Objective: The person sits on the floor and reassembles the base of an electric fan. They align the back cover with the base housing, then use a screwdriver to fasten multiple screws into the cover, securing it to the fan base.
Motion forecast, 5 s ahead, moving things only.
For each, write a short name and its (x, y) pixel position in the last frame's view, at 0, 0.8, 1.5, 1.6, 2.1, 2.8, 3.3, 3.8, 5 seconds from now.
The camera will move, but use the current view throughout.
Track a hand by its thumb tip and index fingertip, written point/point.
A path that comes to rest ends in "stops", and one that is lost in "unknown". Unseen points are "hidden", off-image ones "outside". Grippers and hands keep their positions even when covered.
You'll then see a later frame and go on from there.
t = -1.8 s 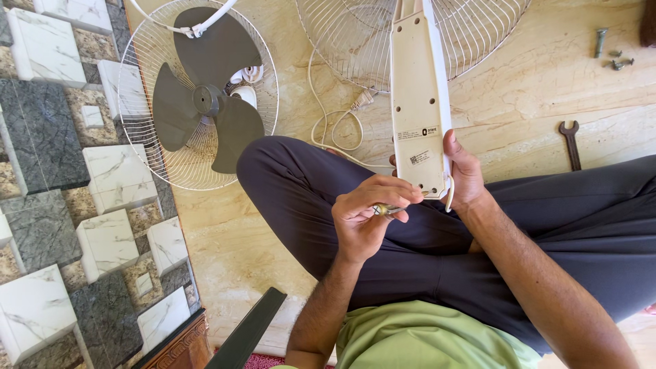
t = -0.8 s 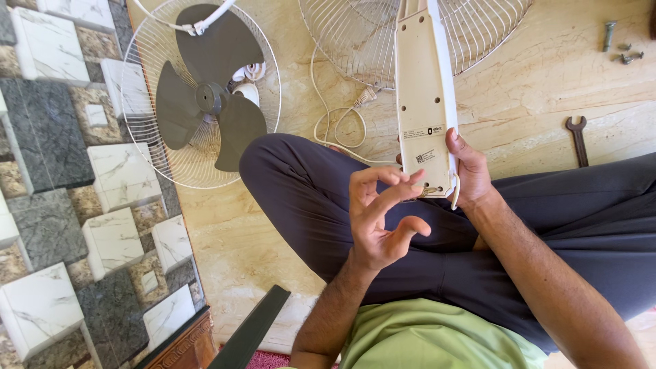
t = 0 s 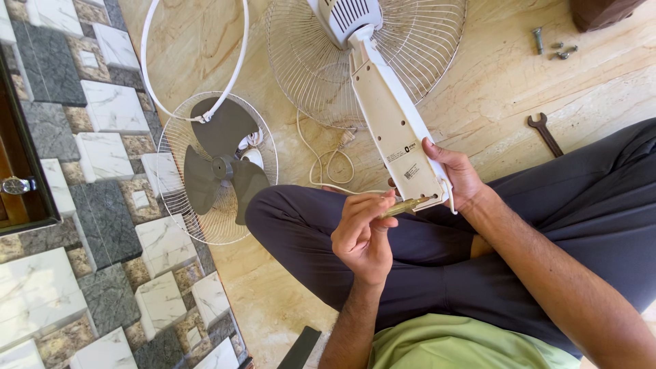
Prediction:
small yellow-green screwdriver: (406, 206) (415, 206) (417, 204) (409, 206) (413, 205) (416, 209) (408, 208) (413, 206) (390, 196)
left hand: (395, 210)/(389, 203) (422, 216)/(414, 212) (397, 205)/(405, 198) (395, 207)/(402, 193) (390, 205)/(395, 195) (406, 210)/(413, 211) (402, 215)/(396, 201) (394, 209)/(403, 204) (436, 191)/(405, 158)

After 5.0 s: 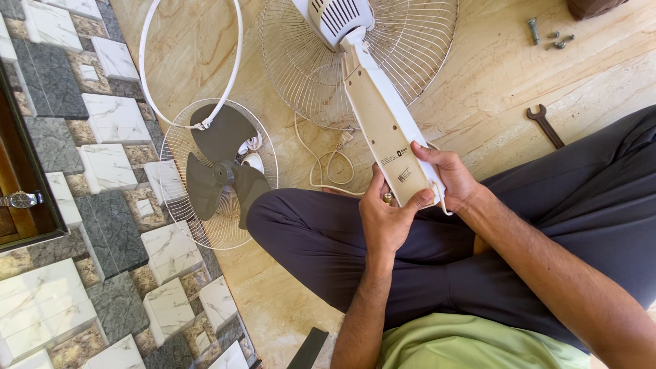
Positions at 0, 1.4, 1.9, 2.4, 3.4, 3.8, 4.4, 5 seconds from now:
small yellow-green screwdriver: (388, 197) (392, 213) (395, 215) (397, 216) (399, 204) stops
left hand: (433, 190)/(403, 158) (385, 219)/(369, 213) (402, 221)/(377, 211) (410, 213)/(380, 222) (393, 202)/(398, 193) (396, 208)/(379, 195) (388, 205)/(382, 190) (384, 203)/(380, 181)
right hand: (417, 145)/(395, 152) (426, 138)/(393, 146) (429, 138)/(395, 142) (429, 139)/(395, 144) (426, 140)/(396, 145) stops

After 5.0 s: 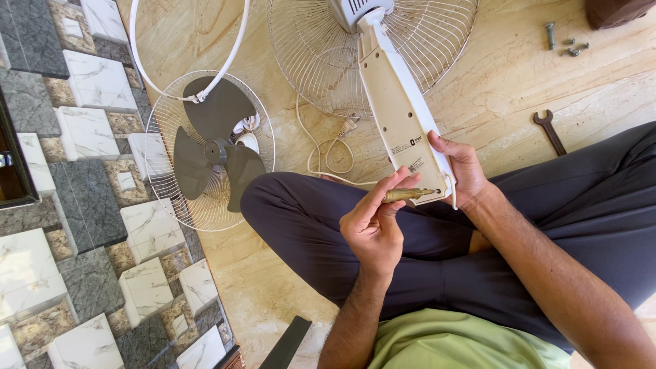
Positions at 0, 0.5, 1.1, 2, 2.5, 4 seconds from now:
small yellow-green screwdriver: (409, 194) (410, 194) (426, 196) (413, 197) (429, 198) (423, 194)
left hand: (395, 192)/(395, 167) (408, 198)/(395, 178) (409, 197)/(416, 196) (416, 202)/(398, 191) (425, 206)/(421, 201) (427, 198)/(416, 192)

